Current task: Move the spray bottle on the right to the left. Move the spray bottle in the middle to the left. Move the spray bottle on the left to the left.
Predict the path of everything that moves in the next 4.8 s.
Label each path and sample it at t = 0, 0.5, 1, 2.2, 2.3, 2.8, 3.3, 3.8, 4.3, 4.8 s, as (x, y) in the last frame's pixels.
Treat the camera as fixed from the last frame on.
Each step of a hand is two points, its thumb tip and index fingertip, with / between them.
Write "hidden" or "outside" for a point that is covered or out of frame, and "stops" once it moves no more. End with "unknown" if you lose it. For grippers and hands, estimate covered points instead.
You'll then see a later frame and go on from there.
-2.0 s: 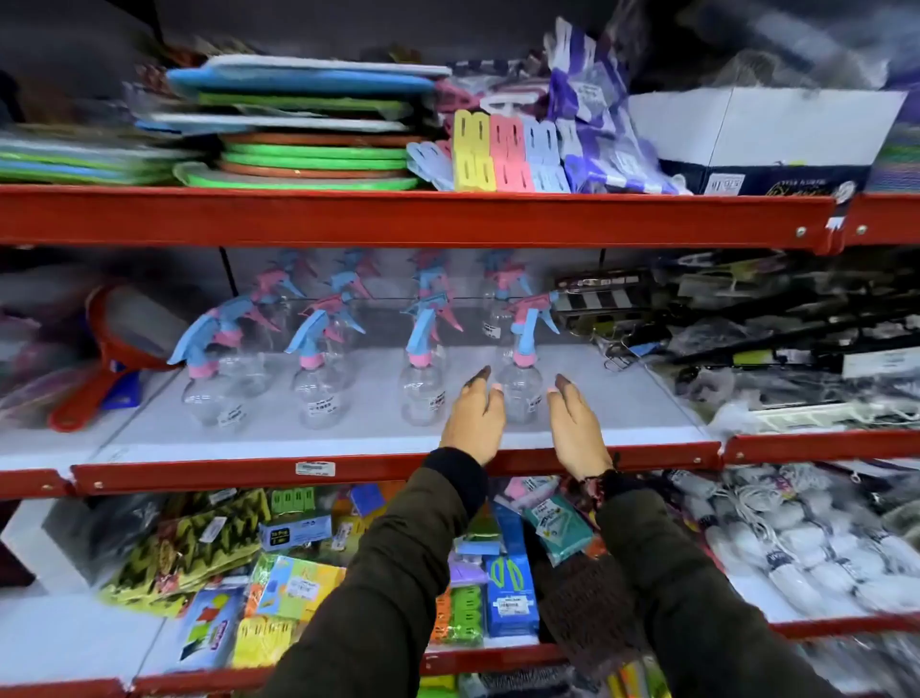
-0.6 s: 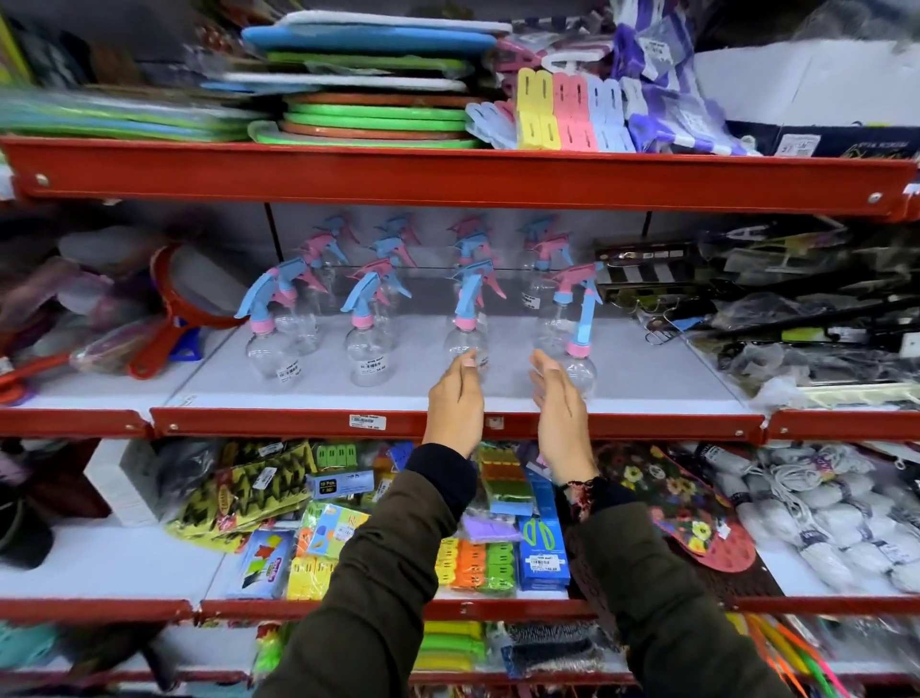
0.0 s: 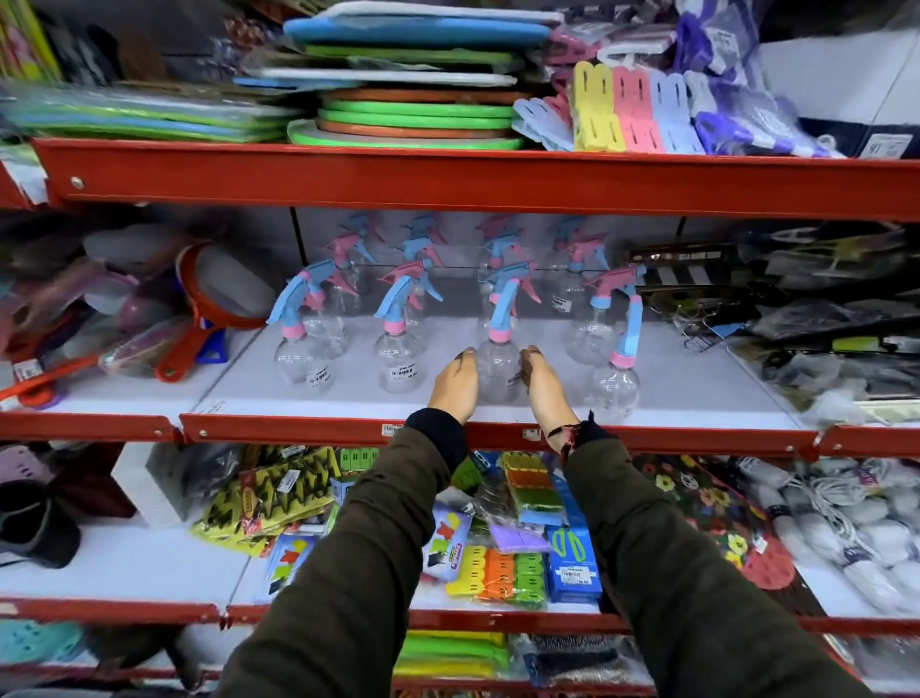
clear spray bottle with blue and pink trigger: (499, 348) (502, 369) stops
clear spray bottle with blue and pink trigger: (397, 340) (397, 340) (397, 340) (386, 365) stops
clear spray bottle with blue and pink trigger: (298, 343) (298, 343) (298, 343) (298, 343) (298, 343) (298, 343) (292, 355) (276, 364) stops
left hand: (476, 352)/(493, 366) (472, 380)/(493, 396) (385, 367)/(401, 360) (352, 376)/(378, 393) (348, 376)/(371, 387) (235, 356)/(257, 350) (261, 362)/(279, 372) (229, 370)/(258, 381) (234, 370)/(262, 375) (223, 372)/(257, 371)
right hand: (525, 352)/(500, 358) (533, 372)/(510, 395) (471, 375)/(455, 363) (418, 376)/(402, 393) (419, 377)/(398, 393) (303, 364)/(316, 360) (302, 357)/(290, 370) (303, 373)/(295, 378) (292, 381)/(286, 392) (308, 386)/(302, 386)

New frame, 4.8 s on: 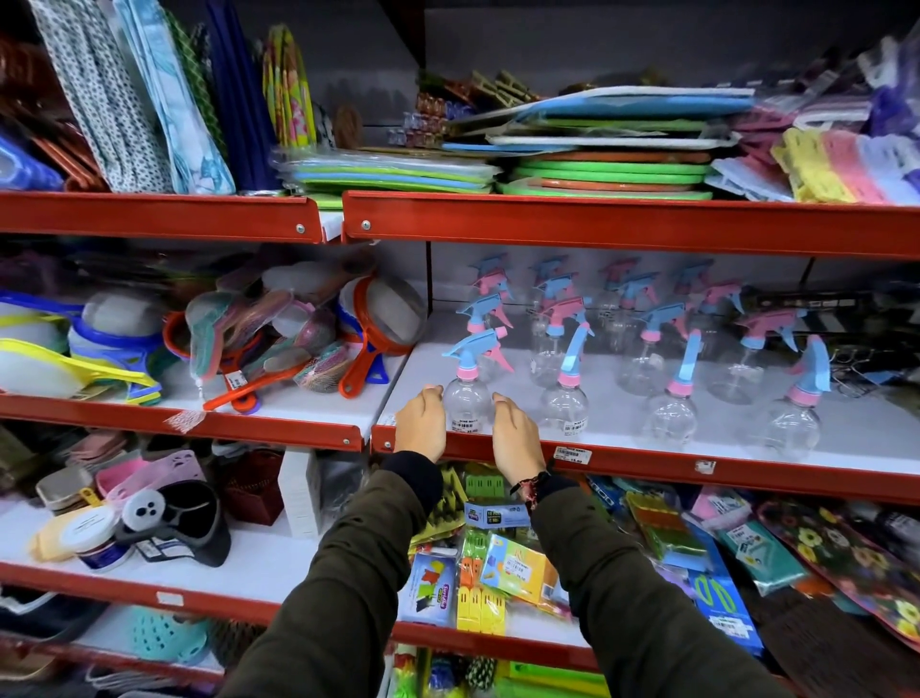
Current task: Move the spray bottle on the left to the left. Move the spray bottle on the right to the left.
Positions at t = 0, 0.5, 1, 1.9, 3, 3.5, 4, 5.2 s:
left hand: (435, 387)/(448, 390) (438, 387)/(449, 391) (442, 399)/(439, 385) (549, 397)/(561, 412) (549, 397)/(567, 405) (554, 414)/(560, 399) (660, 408)/(662, 416) (656, 411)/(672, 431)
right hand: (505, 404)/(489, 405) (501, 406)/(484, 410) (546, 410)/(524, 407) (614, 413)/(584, 408) (617, 427)/(579, 423) (659, 438)/(630, 419) (745, 416)/(711, 406) (724, 428)/(689, 420)

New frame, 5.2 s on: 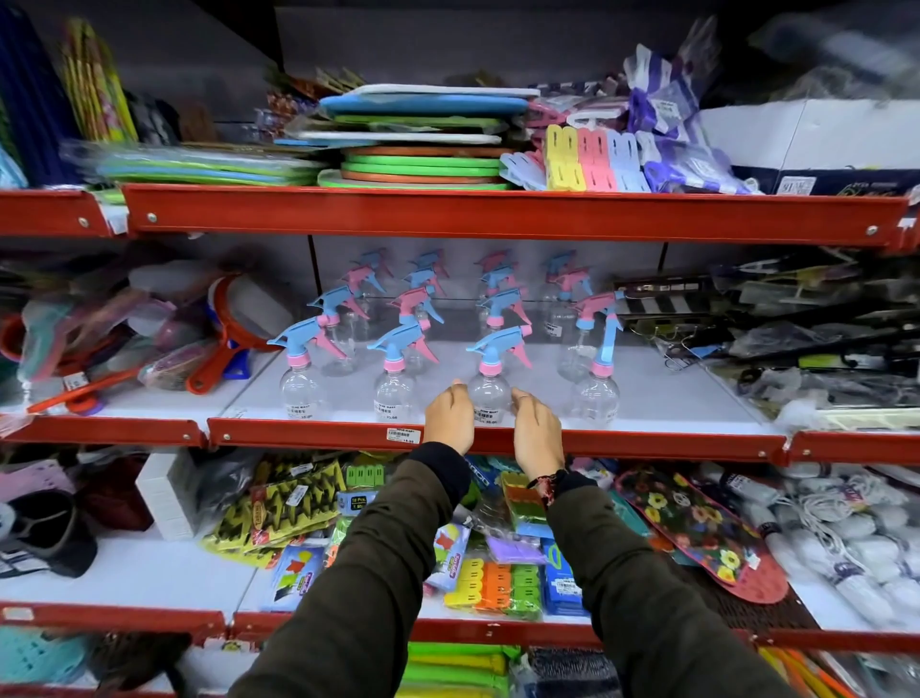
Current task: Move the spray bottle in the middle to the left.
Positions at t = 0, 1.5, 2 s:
left hand: (458, 387)/(476, 405) (574, 396)/(586, 414) (563, 388)/(569, 398)
right hand: (523, 400)/(503, 396) (641, 388)/(610, 398) (654, 395)/(620, 395)

